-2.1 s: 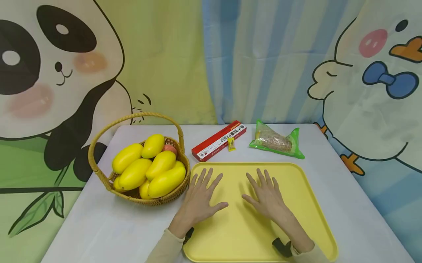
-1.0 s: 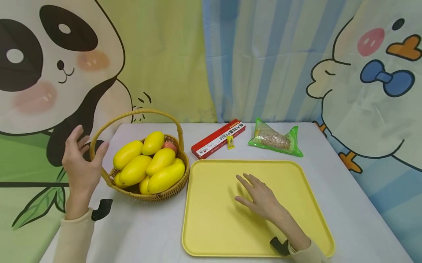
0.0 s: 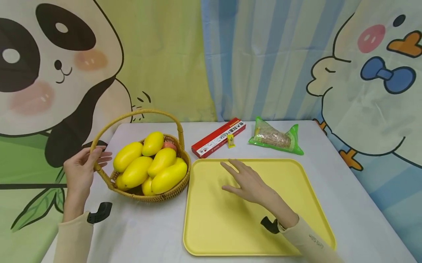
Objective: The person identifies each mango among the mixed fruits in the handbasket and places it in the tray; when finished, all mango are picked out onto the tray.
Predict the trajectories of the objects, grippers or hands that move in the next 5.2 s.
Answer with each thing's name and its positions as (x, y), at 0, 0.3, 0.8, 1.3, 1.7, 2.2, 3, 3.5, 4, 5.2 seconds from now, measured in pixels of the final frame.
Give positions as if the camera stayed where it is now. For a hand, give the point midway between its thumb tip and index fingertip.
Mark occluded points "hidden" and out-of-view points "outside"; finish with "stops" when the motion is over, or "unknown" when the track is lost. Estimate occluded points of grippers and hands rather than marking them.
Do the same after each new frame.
yellow mango: (169, 178) (169, 178) (169, 178) (166, 182) (166, 182) (172, 170) (206, 163) (206, 166) (205, 165) (208, 163)
right hand: (221, 176) (197, 167) (163, 177) (159, 184) (159, 185) (167, 172) (200, 164) (200, 165) (199, 164) (168, 161)

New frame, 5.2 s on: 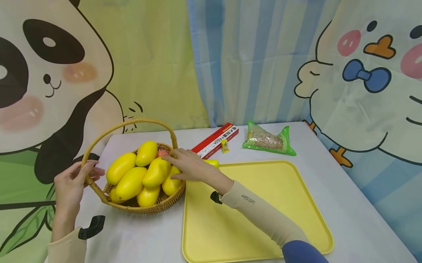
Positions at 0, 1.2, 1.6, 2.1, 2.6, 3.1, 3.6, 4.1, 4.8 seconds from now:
yellow mango: (156, 172) (155, 174) (154, 175) (155, 176) (154, 176) (157, 174) (161, 168) (176, 167) (195, 169)
right hand: (163, 169) (150, 176) (151, 176) (151, 178) (149, 179) (152, 177) (156, 173) (171, 172) (190, 172)

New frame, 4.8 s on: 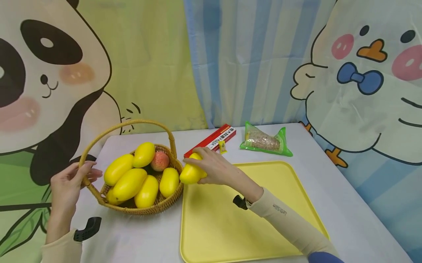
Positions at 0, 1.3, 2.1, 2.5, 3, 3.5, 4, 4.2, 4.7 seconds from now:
yellow mango: (193, 169) (199, 189) (198, 192) (198, 193) stops
right hand: (188, 173) (194, 190) (194, 193) (193, 195) (193, 194) (182, 182) (164, 177) (161, 180) (163, 180)

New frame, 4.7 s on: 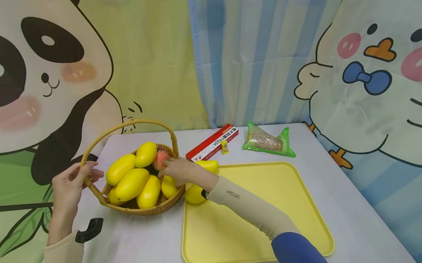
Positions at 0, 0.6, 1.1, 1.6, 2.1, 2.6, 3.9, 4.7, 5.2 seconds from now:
yellow mango: (169, 184) (168, 185) (167, 186) (166, 186) (164, 181) (171, 173) (198, 197) (204, 210) (203, 213)
right hand: (164, 181) (164, 185) (163, 185) (162, 186) (160, 185) (165, 177) (194, 200) (199, 213) (199, 216)

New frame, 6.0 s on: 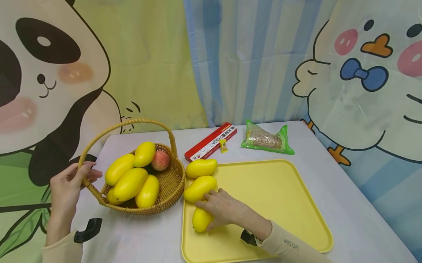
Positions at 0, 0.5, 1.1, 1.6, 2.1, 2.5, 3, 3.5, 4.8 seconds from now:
yellow mango: (131, 184) (131, 184) (131, 184) (131, 184) (131, 184) (131, 184) (129, 186) (128, 188) (126, 192)
right hand: (199, 220) (198, 219) (192, 208) (163, 191) (137, 187) (128, 191) (122, 193) (121, 194) (117, 196)

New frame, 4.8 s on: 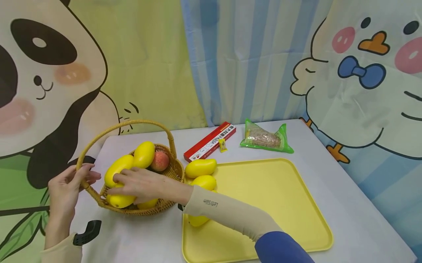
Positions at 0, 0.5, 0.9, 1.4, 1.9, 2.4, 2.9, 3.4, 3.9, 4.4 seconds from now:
yellow mango: (125, 194) (142, 192) (164, 184) (198, 169) (224, 168) stops
right hand: (117, 198) (133, 197) (156, 190) (193, 173) (216, 171) (219, 175) (218, 175) (218, 175) (198, 174) (157, 184)

